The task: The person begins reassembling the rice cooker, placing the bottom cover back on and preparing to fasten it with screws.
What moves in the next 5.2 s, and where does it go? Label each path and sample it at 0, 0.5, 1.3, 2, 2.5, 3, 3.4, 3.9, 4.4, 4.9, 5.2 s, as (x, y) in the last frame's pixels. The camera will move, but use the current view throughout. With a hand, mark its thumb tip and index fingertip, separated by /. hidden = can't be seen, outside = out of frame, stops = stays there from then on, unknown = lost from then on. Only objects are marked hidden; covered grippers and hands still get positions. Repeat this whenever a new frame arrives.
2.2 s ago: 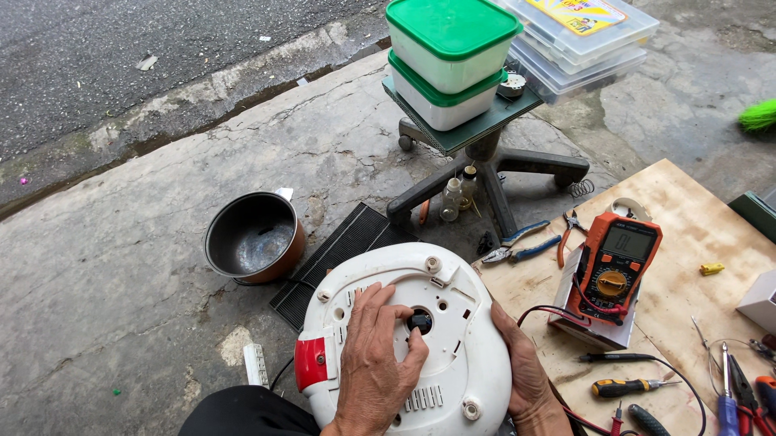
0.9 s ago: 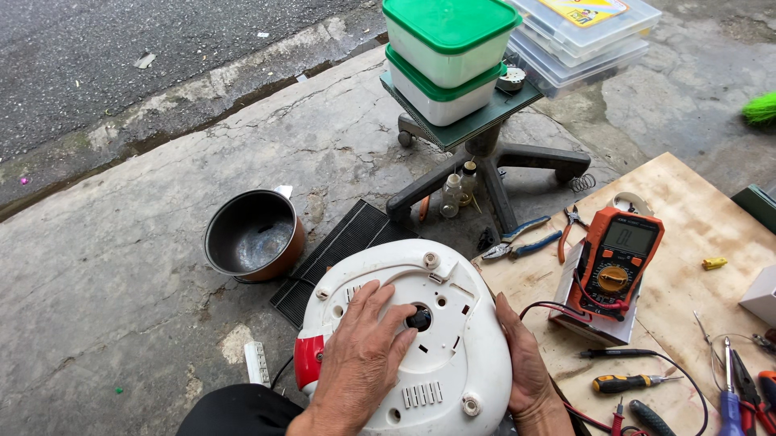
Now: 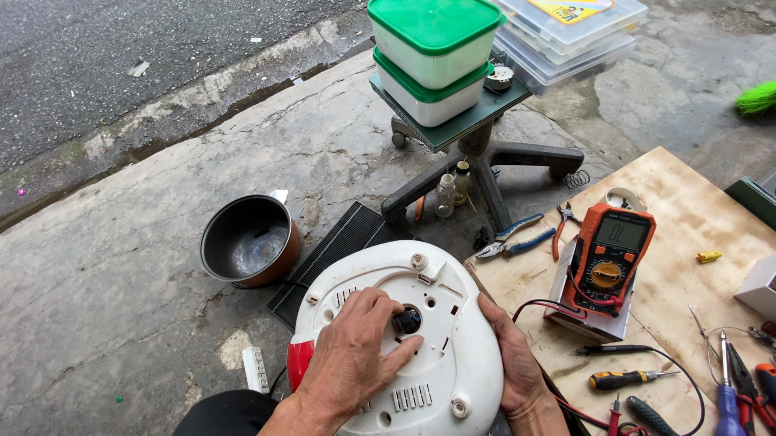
white rice cooker with red panel: (398, 339) (396, 338) (395, 342) (407, 344) (410, 342) (420, 342) (411, 347) (427, 338) (427, 340) (420, 340) (420, 339)
black wired power socket: (406, 320) (409, 321) (466, 293) (461, 314) stops
left hand: (414, 346)/(399, 320) (414, 333)/(406, 324) (451, 260)/(445, 244) (300, 386)/(298, 359) (312, 369)/(316, 342) (319, 365)/(330, 341) (317, 368)/(329, 345) (323, 367)/(329, 343) (313, 367)/(329, 343) (306, 371)/(319, 344) (311, 367)/(323, 343)
right hand: (478, 304)/(435, 301) (474, 303)/(454, 302) (481, 305)/(471, 304) (493, 309)/(491, 302) (493, 310)/(513, 309) (516, 305)/(515, 313) (496, 306)/(505, 300) (526, 282)/(528, 290) (535, 301)/(525, 301) (522, 298)/(517, 288) (515, 290)/(520, 283)

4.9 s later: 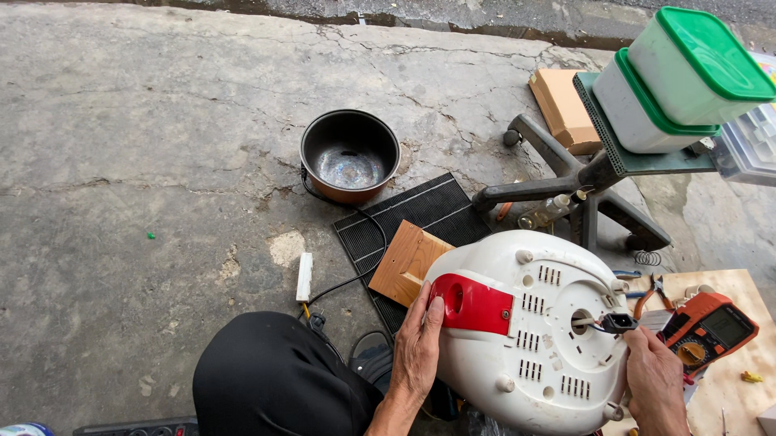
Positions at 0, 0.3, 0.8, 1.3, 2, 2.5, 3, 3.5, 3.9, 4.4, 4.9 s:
left hand: (437, 307)/(428, 286) (438, 305)/(429, 287) (452, 307)/(435, 284) (445, 296)/(433, 277) (447, 297)/(440, 276) (441, 294)/(441, 270) (473, 321)/(472, 287) (432, 292)/(447, 278) (451, 288)/(440, 272) (443, 293)/(433, 282) (441, 292)/(431, 278)
right hand: (627, 339)/(619, 327) (630, 329)/(627, 325) (619, 337)/(610, 338) (623, 321)/(611, 334) (618, 327)/(612, 335) (621, 331)/(622, 336) (619, 337)/(619, 339) (619, 334)/(620, 332) (629, 330)/(633, 336) (626, 334)/(628, 332) (621, 333)/(623, 332)

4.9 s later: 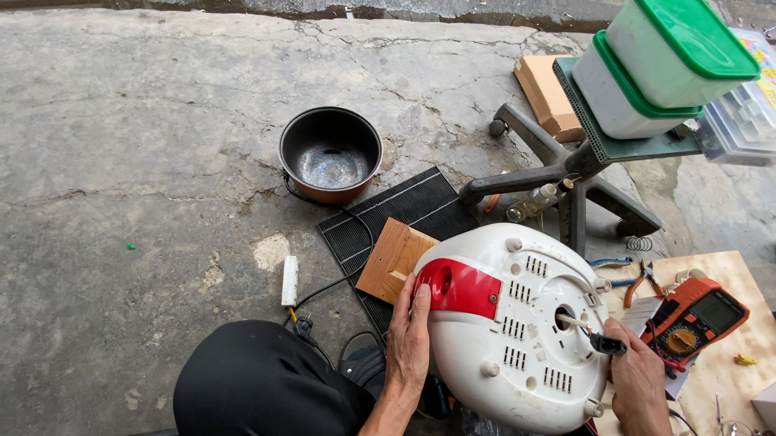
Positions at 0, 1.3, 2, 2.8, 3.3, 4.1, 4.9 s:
left hand: (421, 293)/(413, 278) (460, 304)/(445, 287) (456, 318)/(449, 289) (480, 340)/(426, 280) (480, 345)/(422, 284) (461, 305)/(416, 281) (507, 285)/(461, 237)
right hand: (607, 326)/(610, 324) (607, 327)/(609, 326) (605, 329)/(607, 330) (591, 328)/(602, 339) (585, 326)/(608, 346) (581, 332)/(575, 333) (591, 333)/(586, 332)

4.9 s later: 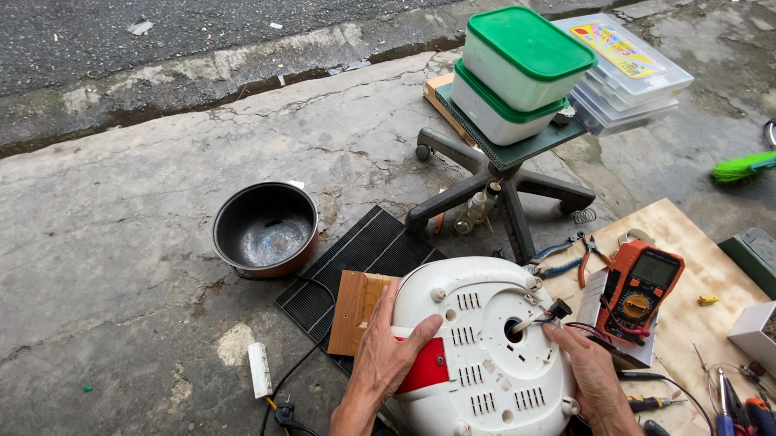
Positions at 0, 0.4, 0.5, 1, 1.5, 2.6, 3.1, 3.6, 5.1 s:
white rice cooker with red panel: (479, 349) (480, 349) (479, 348) (477, 353) (474, 354) (466, 343) (461, 345) (466, 347) (473, 351)
left hand: (436, 323)/(393, 282) (435, 325)/(398, 284) (436, 328)/(398, 284) (431, 333)/(403, 288) (430, 331)/(398, 287) (421, 402)/(377, 370) (461, 426)/(397, 389) (418, 291)/(382, 273) (446, 302)/(414, 272)
right hand: (544, 332)/(545, 329) (552, 332)/(548, 328) (550, 330)/(546, 328) (548, 335)/(548, 328) (548, 326)/(551, 320) (538, 315)/(536, 333) (537, 314)/(534, 339) (552, 331)/(522, 331) (534, 352)/(546, 302)

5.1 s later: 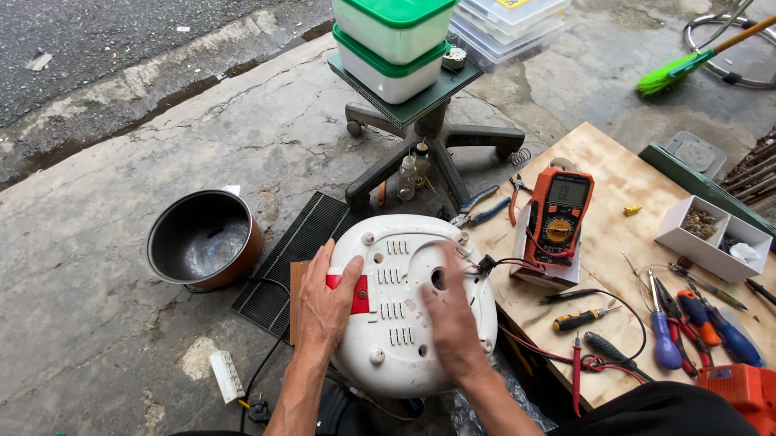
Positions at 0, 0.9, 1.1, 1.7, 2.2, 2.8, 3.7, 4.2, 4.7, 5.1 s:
black wired power socket: (486, 264) (486, 264) (486, 264) (486, 264) (486, 264) (484, 269) (473, 271) (492, 270) (508, 271) (511, 280)
white power strip: (227, 375) (227, 375) (227, 375) (227, 375) (227, 375) (227, 375) (227, 375) (227, 375) (216, 370) (189, 404)
left hand: (357, 265)/(332, 245) (359, 268)/(335, 246) (360, 268)/(334, 248) (358, 271)/(332, 244) (496, 289)/(485, 258) (469, 272)/(469, 274) (368, 144)/(384, 185) (147, 320)/(169, 334) (233, 376)/(224, 383) (226, 331)/(192, 309)
right hand: (427, 291)/(446, 242) (392, 182)/(400, 171) (383, 195)/(398, 174) (511, 328)/(508, 310) (613, 259)/(601, 240) (511, 281)/(502, 246) (481, 282)/(480, 281) (489, 287)/(493, 262) (495, 295)/(509, 260) (490, 300)/(503, 261)

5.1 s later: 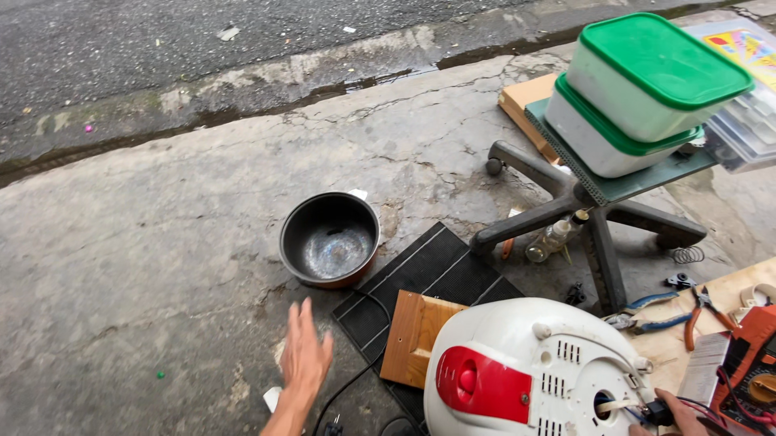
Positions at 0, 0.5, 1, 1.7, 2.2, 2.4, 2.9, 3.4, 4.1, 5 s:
black wired power socket: (657, 412) (656, 433) outside (671, 421) (673, 413) stops
copper-colored inner pot: (330, 240) (316, 232) (312, 210) (395, 236) (430, 234) stops
orange multimeter in white box stand: (752, 375) (752, 375) (752, 375) (752, 375) (752, 375) (752, 375) (742, 372) outside outside outside
small white plastic cover holding screws: (758, 299) (758, 299) (758, 299) (758, 299) (758, 299) (758, 299) (772, 315) outside outside outside
left hand: (330, 342)/(308, 309) (321, 251)/(317, 248) (308, 226)/(306, 224) (390, 243)/(392, 234) unknown
right hand: (623, 425)/(650, 383) (626, 435)/(628, 394) outside/(654, 407) outside/(685, 405) outside outside outside outside outside outside

